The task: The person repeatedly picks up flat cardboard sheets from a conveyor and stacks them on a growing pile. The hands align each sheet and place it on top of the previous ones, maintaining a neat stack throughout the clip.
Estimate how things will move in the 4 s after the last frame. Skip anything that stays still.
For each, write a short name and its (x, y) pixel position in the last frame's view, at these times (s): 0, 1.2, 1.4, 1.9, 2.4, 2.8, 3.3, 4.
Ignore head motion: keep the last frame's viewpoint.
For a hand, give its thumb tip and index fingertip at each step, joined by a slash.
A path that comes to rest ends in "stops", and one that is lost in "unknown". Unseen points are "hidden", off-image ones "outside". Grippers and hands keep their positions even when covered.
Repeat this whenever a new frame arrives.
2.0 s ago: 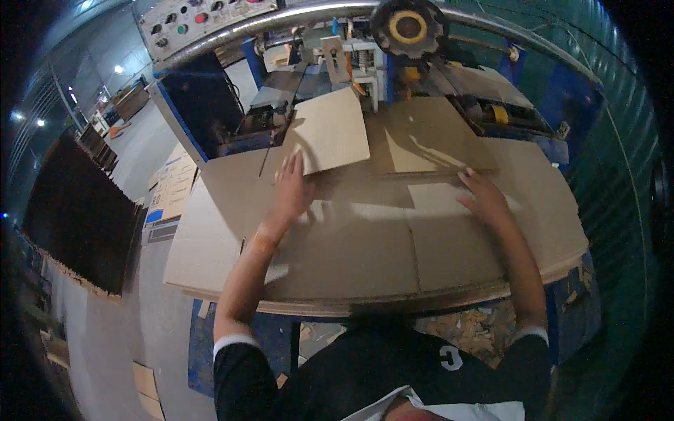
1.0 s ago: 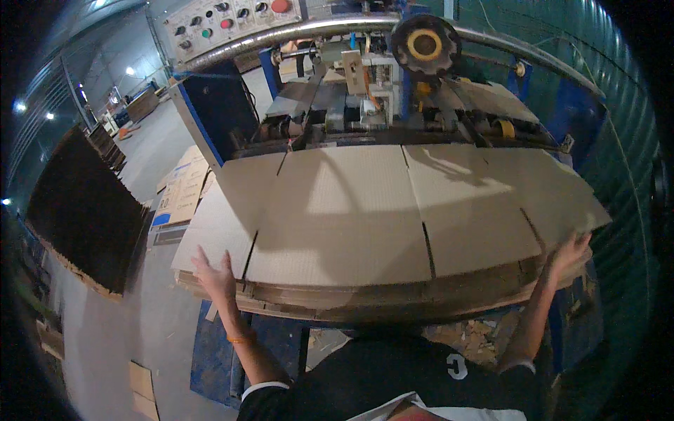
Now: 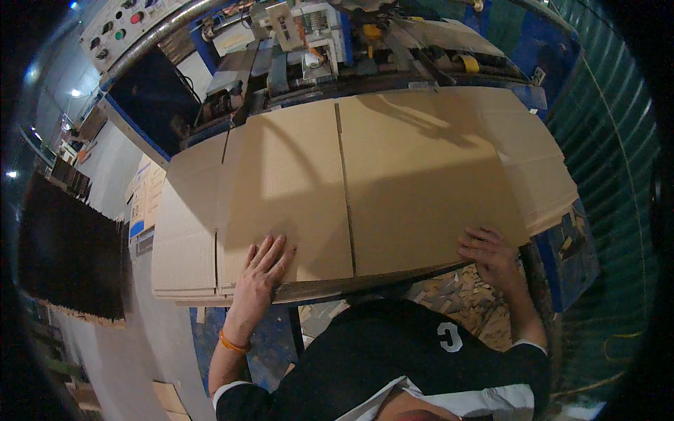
brown cardboard sheet: (371, 184) (359, 163) (359, 157) (348, 137) (351, 135) (343, 90) (274, 50) hidden
brown cardboard sheet: (192, 216) (192, 216) (192, 216) (192, 216) (192, 216) (192, 216) (314, 189) (341, 196)
left hand: (281, 272)/(293, 245) (246, 182)/(232, 165) (263, 196)/(240, 170) (291, 209)/(270, 160) (299, 212)/(298, 181) (308, 142)/(297, 116) (210, 272)/(185, 279) (175, 267)/(177, 261)
right hand: (475, 257)/(462, 251) (469, 126)/(471, 127) (469, 141)/(473, 128) (446, 208)/(434, 176) (472, 186)/(459, 165) (453, 138)/(444, 121) (540, 202)/(545, 195) (580, 202)/(591, 193)

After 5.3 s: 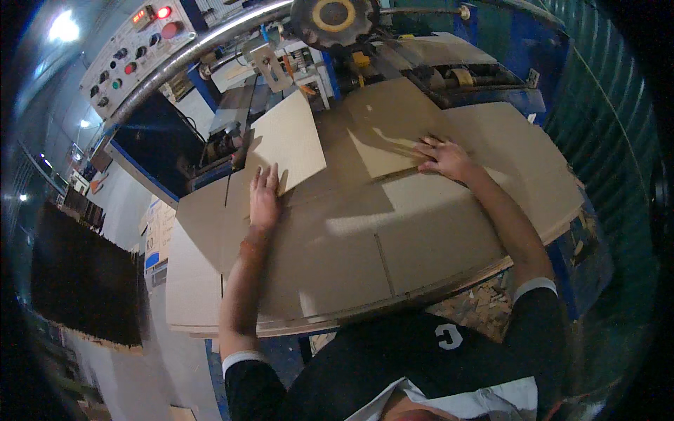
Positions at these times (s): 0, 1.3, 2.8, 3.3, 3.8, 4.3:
brown cardboard sheet: (358, 221) (357, 223) (373, 222) (391, 219) (396, 208) (398, 206)
left hand: (283, 191)/(278, 165) (137, 270)/(137, 259) (299, 316)/(299, 297) (303, 277)/(292, 258) (315, 224)/(320, 223) (313, 233)/(316, 236)
right hand: (420, 173)/(419, 147) (557, 196)/(571, 193) (451, 231)/(454, 201) (468, 148)/(467, 147) (451, 145)/(448, 159) (460, 139)/(450, 159)

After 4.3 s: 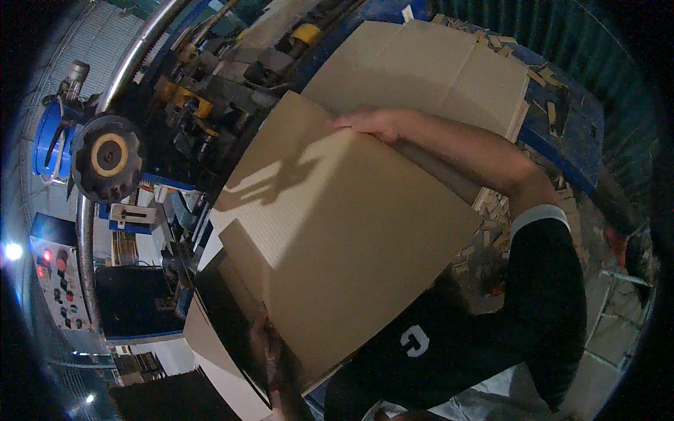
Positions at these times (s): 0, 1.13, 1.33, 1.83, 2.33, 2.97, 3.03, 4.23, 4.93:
brown cardboard sheet: (311, 242) (298, 270) (257, 317) (237, 314) (220, 226) (147, 263) (147, 263) hidden hidden
brown cardboard sheet: (427, 79) (427, 79) (427, 79) (427, 79) (427, 79) (297, 258) (299, 259) (268, 327) (267, 279)
left hand: (265, 311)/(273, 305) (317, 397)/(292, 399) (298, 374)/(280, 361) (280, 351)/(267, 333) (237, 272)/(213, 255) (261, 386)/(253, 400) (255, 383)/(246, 395) (237, 405)/(233, 400) (279, 359)/(268, 340)
right hand: (323, 121)/(334, 144) (365, 120)/(379, 107) (387, 152)/(376, 114) (423, 238)/(379, 196) (324, 155)/(304, 133) (487, 118)/(498, 93) (482, 115)/(492, 88) (527, 128)/(532, 81) (411, 239)/(381, 224)

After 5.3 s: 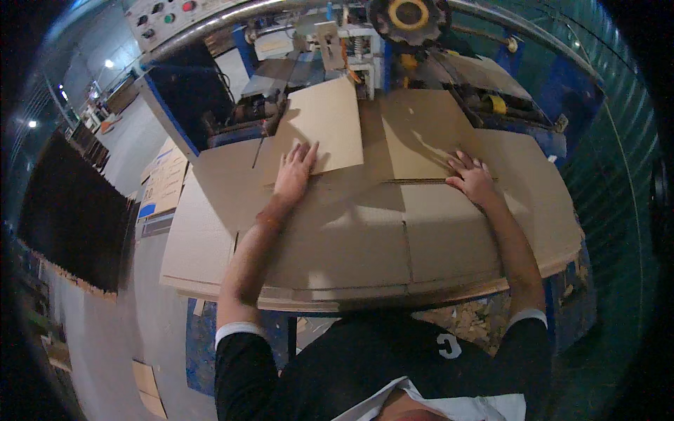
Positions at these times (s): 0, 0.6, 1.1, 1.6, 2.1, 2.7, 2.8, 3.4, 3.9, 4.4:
brown cardboard sheet: (374, 137) (369, 147) (361, 117) (321, 71) hidden hidden hidden hidden hidden hidden
brown cardboard sheet: (369, 221) (351, 236) (331, 218) (342, 202) (381, 228) (382, 206) (374, 189) (377, 116) hidden hidden
brown cardboard sheet: hidden hidden hidden hidden hidden (218, 214) (218, 214) (218, 214) (388, 218) (376, 187)
left hand: (312, 173)/(316, 143) (230, 260)/(198, 259) (195, 269)/(179, 267) (155, 261)/(145, 252) (211, 276)/(204, 260) (294, 267)/(308, 243) (296, 249)/(307, 221) (292, 179)/(284, 145) (184, 261)/(168, 254) (155, 251)/(149, 247)
right hand: (451, 186)/(453, 159) (531, 246)/(541, 228) (447, 160)/(456, 133) (571, 240)/(578, 242) (526, 283)/(538, 265) (446, 285)/(445, 251) (444, 263)/(443, 228) (440, 179)/(445, 155) (530, 244)/(546, 240) (590, 184)/(591, 182)

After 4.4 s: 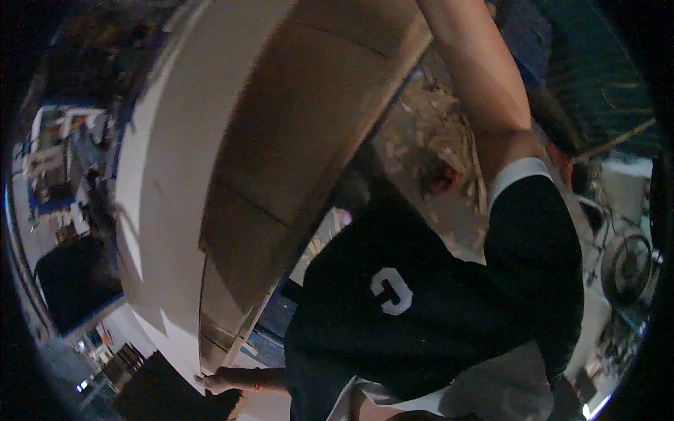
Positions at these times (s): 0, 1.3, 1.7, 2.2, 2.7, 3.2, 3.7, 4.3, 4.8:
brown cardboard sheet: (184, 147) (157, 155) (128, 115) (70, 153) hidden hidden hidden hidden hidden
brown cardboard sheet: (279, 168) (279, 168) (279, 168) (226, 152) (217, 151) (197, 165) (223, 149) (171, 122) (136, 103)
left hand: (192, 366)/(189, 367) (196, 278)/(165, 260) (140, 212)/(114, 202) (209, 340)/(213, 358) (203, 330)/(205, 350) (184, 364)/(180, 360) (236, 300)/(219, 280) (186, 251)/(163, 232) (142, 215)/(115, 212)

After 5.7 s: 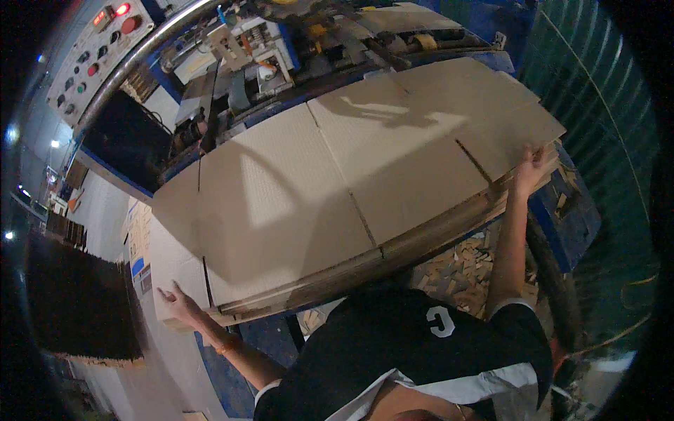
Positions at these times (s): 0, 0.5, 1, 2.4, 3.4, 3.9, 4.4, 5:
brown cardboard sheet: (337, 184) (320, 194) (334, 193) (237, 76) hidden hidden hidden hidden
brown cardboard sheet: hidden hidden (178, 251) (289, 195) (304, 202) (316, 191) (308, 133) (277, 83)
left hand: (170, 286)/(154, 293) (158, 300)/(155, 289) (276, 288)/(279, 265) (185, 293)/(169, 305) (187, 300)/(179, 289) (264, 285)/(269, 261) (264, 205)/(261, 176) (237, 209)/(207, 191)
right hand: (529, 146)/(538, 139) (526, 180)/(531, 163) (453, 243)/(436, 232) (511, 166)/(520, 153) (502, 201)/(505, 183) (441, 241)/(423, 225) (411, 159)/(400, 134) (437, 147)/(431, 120)

